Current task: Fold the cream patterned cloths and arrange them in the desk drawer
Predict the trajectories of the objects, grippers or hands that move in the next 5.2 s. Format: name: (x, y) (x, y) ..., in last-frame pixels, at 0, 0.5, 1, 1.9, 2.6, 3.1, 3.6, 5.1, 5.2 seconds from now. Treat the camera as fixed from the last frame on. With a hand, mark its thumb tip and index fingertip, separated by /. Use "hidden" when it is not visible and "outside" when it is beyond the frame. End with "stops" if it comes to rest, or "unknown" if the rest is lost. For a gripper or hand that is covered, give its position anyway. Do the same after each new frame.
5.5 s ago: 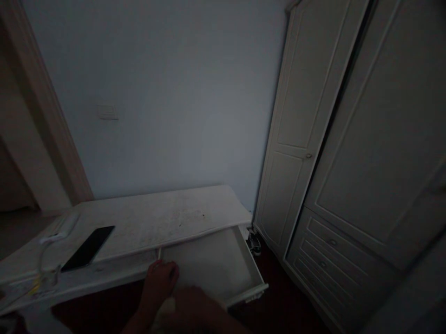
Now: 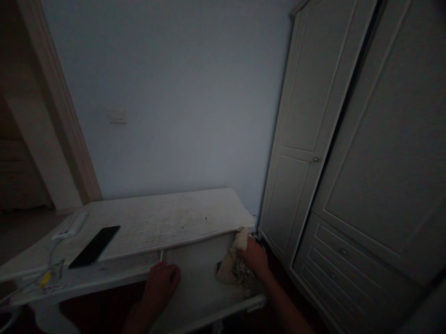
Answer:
cream patterned cloth: (236, 263) (239, 274) (239, 270) (238, 266) (193, 292) (213, 270) (192, 257) hidden (183, 287)
right hand: (241, 251)/(244, 243) (247, 267)/(248, 255) (247, 261)/(248, 255) (247, 256)/(247, 249) (198, 311)/(193, 278) (216, 284)/(215, 267) (185, 265)/(186, 251) unknown

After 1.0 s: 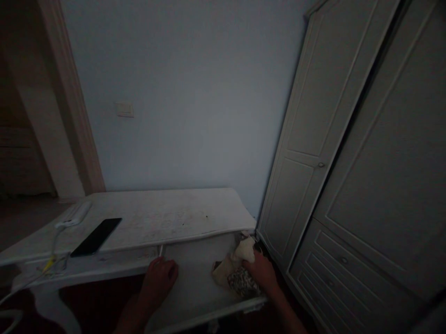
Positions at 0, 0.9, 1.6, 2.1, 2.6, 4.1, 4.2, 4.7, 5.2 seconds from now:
cream patterned cloth: (236, 270) (236, 265) (189, 288) (210, 268) (191, 253) hidden (180, 282) (200, 278) (226, 257)
right hand: (245, 262)/(246, 256) (245, 257)/(245, 250) (194, 307)/(191, 274) (213, 282)/(213, 265) (183, 261)/(185, 247) unknown

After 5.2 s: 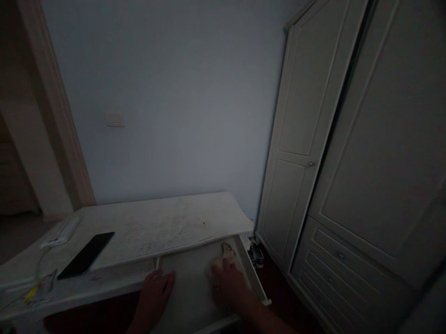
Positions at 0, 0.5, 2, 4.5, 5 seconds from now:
cream patterned cloth: (226, 264) (224, 262) (215, 284) (177, 313) (173, 321)
right hand: (216, 298)/(212, 267) (226, 270)/(221, 253) (215, 302)/(209, 283) (163, 325)/(157, 303) (171, 329)/(163, 331)

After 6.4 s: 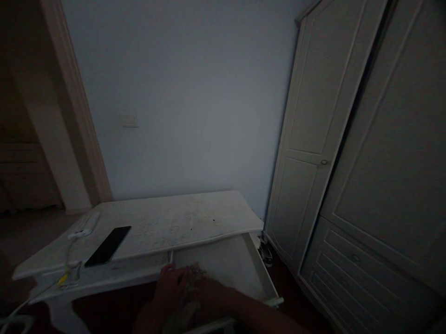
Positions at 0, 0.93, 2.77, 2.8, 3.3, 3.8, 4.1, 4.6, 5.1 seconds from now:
cream patterned cloth: (188, 295) hidden hidden hidden (241, 318) (224, 314) (256, 309) (239, 309) (221, 310)

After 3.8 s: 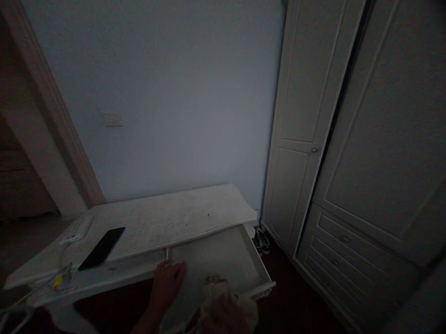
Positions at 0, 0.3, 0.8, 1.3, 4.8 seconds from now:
cream patterned cloth: (223, 302) (253, 294) (236, 297) (219, 299) (220, 291)
right hand: (206, 323)/(203, 318) (249, 319)/(245, 292) unknown

